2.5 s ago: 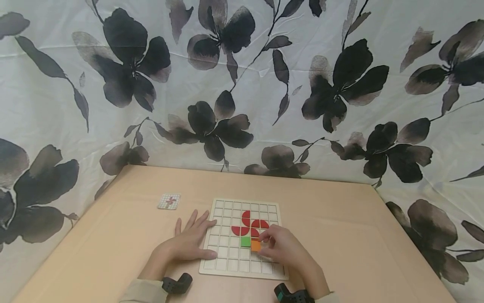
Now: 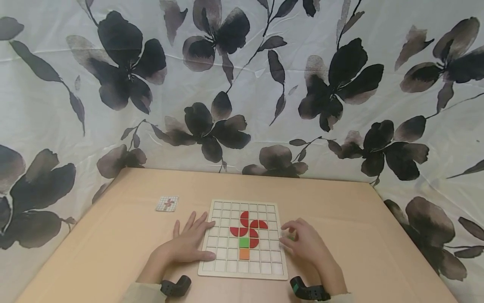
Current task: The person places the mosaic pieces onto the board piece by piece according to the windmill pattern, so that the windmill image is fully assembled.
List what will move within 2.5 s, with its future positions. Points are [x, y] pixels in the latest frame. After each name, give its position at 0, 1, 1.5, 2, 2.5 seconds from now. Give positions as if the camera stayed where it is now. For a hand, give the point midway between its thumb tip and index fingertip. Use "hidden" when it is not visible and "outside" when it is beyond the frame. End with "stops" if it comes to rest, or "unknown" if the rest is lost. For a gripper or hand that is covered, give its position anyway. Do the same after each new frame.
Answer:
green square tile: hidden [291, 241] [288, 238] [277, 236] hidden
right hand: [279, 238] [293, 247] [290, 242] [277, 241] unknown

